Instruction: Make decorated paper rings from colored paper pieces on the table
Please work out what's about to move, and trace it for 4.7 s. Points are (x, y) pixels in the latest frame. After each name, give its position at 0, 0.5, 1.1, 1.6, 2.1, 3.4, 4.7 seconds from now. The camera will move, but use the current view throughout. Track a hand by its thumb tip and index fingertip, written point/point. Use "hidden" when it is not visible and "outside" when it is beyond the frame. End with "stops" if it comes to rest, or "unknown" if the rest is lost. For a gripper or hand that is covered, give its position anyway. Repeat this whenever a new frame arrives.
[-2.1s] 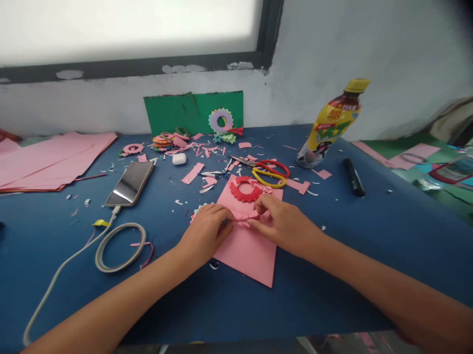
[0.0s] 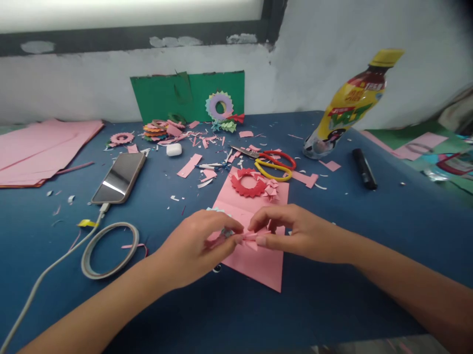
pink and blue paper ring: (220, 232) (217, 231) (219, 232) (211, 238) stops
white tape roll: (111, 251) (111, 251) (111, 251) (111, 251) (111, 251) (122, 235) (166, 213)
red and yellow scissors: (267, 161) (267, 161) (267, 161) (267, 161) (267, 161) (263, 163) (272, 181)
left hand: (237, 238)/(242, 237) (240, 239)/(245, 246) (239, 233)/(247, 238) (157, 170)/(144, 168) unknown
right hand: (255, 239)/(250, 238) (250, 245)/(251, 240) (253, 238)/(247, 231) (250, 233)/(248, 214) (273, 189)/(269, 186) (280, 169)/(270, 153) (275, 187)/(279, 167)

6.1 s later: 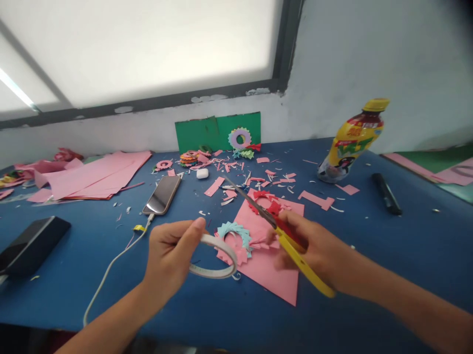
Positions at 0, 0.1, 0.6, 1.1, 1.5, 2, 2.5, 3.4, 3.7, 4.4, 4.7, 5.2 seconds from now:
white tape roll: (211, 257) (230, 261) (250, 261) (251, 251) (221, 222) (221, 223) (220, 233) (221, 221) (208, 217) (191, 230) stops
red and yellow scissors: (279, 232) (281, 239) (295, 233) (299, 210) (285, 216) (284, 223) (287, 228) (284, 225) (293, 198) (313, 196) stops
short strip of white tape: hidden hidden hidden hidden hidden hidden hidden (227, 226) (213, 214) (245, 210) (264, 216) (258, 239)
left hand: (201, 219)/(202, 254) (213, 223)/(220, 255) (241, 236)/(242, 234) (235, 261)/(233, 217) (226, 234)/(215, 199) (224, 235)/(220, 203) (224, 245)/(233, 230) (223, 241)/(222, 225) (213, 223)/(220, 202) (243, 212)/(240, 206) (259, 220)/(255, 214) (252, 245)/(256, 238)
right hand: (266, 258)/(273, 240) (263, 281)/(265, 249) (271, 260)/(279, 246) (273, 226)/(282, 225) (286, 233)/(295, 218) (285, 240)/(294, 221) (290, 236)/(297, 224) (289, 224)/(300, 223) (294, 204)/(308, 199) (276, 216)/(273, 205) (269, 222)/(267, 216) (263, 237)/(267, 240)

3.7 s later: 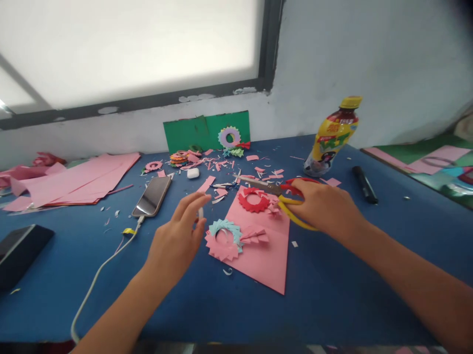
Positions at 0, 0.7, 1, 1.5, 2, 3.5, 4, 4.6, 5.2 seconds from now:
pink and blue paper ring: (224, 240) (224, 240) (224, 240) (224, 240) (224, 240) (224, 240) (224, 240) (238, 238) (240, 241)
white tape roll: (199, 216) (183, 230) stops
red and yellow scissors: (279, 194) (298, 191) stops
short strip of white tape: (202, 212) (232, 206) (251, 211) (248, 235) (251, 237) hidden (257, 237) (256, 234) (252, 234)
left hand: (202, 221)/(208, 201) (230, 208)/(227, 203) (245, 216)/(242, 210) (242, 241)/(246, 234) (244, 239)/(247, 238) (251, 241)/(255, 243) (248, 239)/(252, 240) (247, 238)/(247, 237) (257, 237)/(260, 234)
right hand: (281, 199)/(294, 193) (262, 210)/(260, 201) (256, 217)/(254, 212) (252, 232)/(256, 235) (259, 235)/(257, 236) (259, 235)/(263, 229) (264, 231)/(268, 224) (268, 228)/(265, 228) (262, 226)/(261, 230)

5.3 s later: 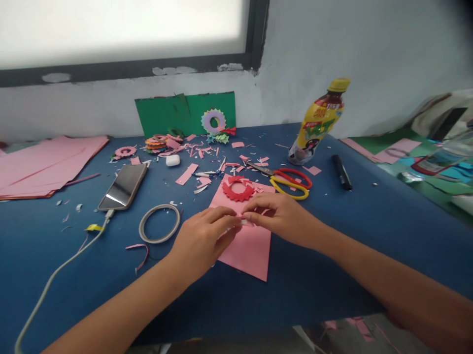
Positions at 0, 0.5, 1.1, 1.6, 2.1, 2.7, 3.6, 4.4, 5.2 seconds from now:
pink and blue paper ring: (221, 234) (220, 234) (199, 218) (215, 226) (220, 226) (216, 227) (219, 231) (222, 243) (225, 246)
short strip of white tape: (244, 222) hidden hidden hidden hidden (234, 229) (237, 218) hidden (237, 232)
left hand: (238, 228)/(243, 223) (232, 230)/(238, 232) (230, 223)/(236, 231) (228, 218)/(233, 223) (230, 217)/(234, 219) (229, 221)/(233, 222) (238, 230)/(237, 214) (230, 223)/(233, 220) (241, 225)/(233, 216)
right hand: (245, 216)/(242, 220) (241, 224)/(238, 227) (240, 222)/(237, 227) (240, 218)/(235, 224) (242, 213)/(242, 210) (239, 215)/(237, 216) (243, 206)/(243, 206) (239, 217)/(237, 217) (242, 211)/(239, 212)

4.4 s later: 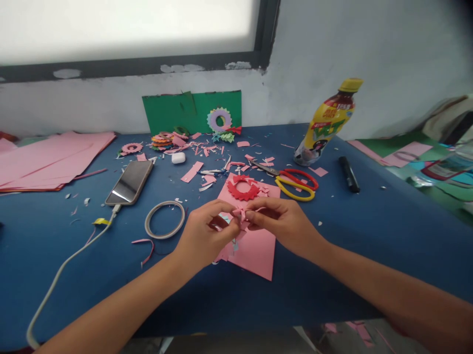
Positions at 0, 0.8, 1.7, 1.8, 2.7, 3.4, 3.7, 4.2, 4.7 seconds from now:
folded pink paper bow: (242, 217) (245, 217) (238, 207) (237, 206) (244, 224) (241, 230) stops
pink and blue paper ring: (228, 241) (231, 244) (218, 219) (216, 219) hidden hidden (232, 246) stops
blue and silver drawing compass: (216, 171) (216, 171) (216, 171) (216, 171) (216, 171) (210, 167) (234, 155) (261, 190) (255, 198)
short strip of white tape: hidden (244, 230) (235, 210) (234, 209) (241, 226) stops
left hand: (236, 221)/(240, 218) (247, 224)/(240, 215) (241, 220)/(234, 204) (237, 216)/(231, 205) (231, 233)/(239, 227) (229, 238)/(239, 230) (236, 235)/(237, 229) stops
right hand: (246, 216)/(243, 216) (249, 210)/(246, 210) (250, 205)/(257, 205) (247, 206)/(255, 207) (284, 176)/(285, 178) (228, 164)/(227, 167) (236, 160)/(242, 163) (246, 207)/(248, 215) (242, 211)/(244, 221)

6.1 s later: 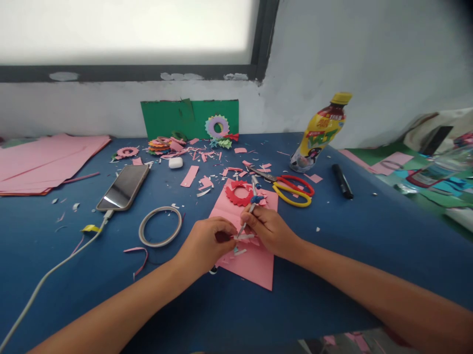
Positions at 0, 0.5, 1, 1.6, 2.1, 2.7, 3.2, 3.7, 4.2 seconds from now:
blue and silver drawing compass: (255, 200) (256, 203) (254, 201) (261, 213) (265, 216) (294, 233) (293, 244) stops
right hand: (242, 214)/(245, 228) (242, 217)/(244, 229) (240, 216)/(244, 228) (244, 228)/(241, 236) (246, 232)/(241, 236) (265, 244)/(262, 245) (264, 247)/(260, 252) (262, 246)/(259, 248) (264, 248)/(261, 253)

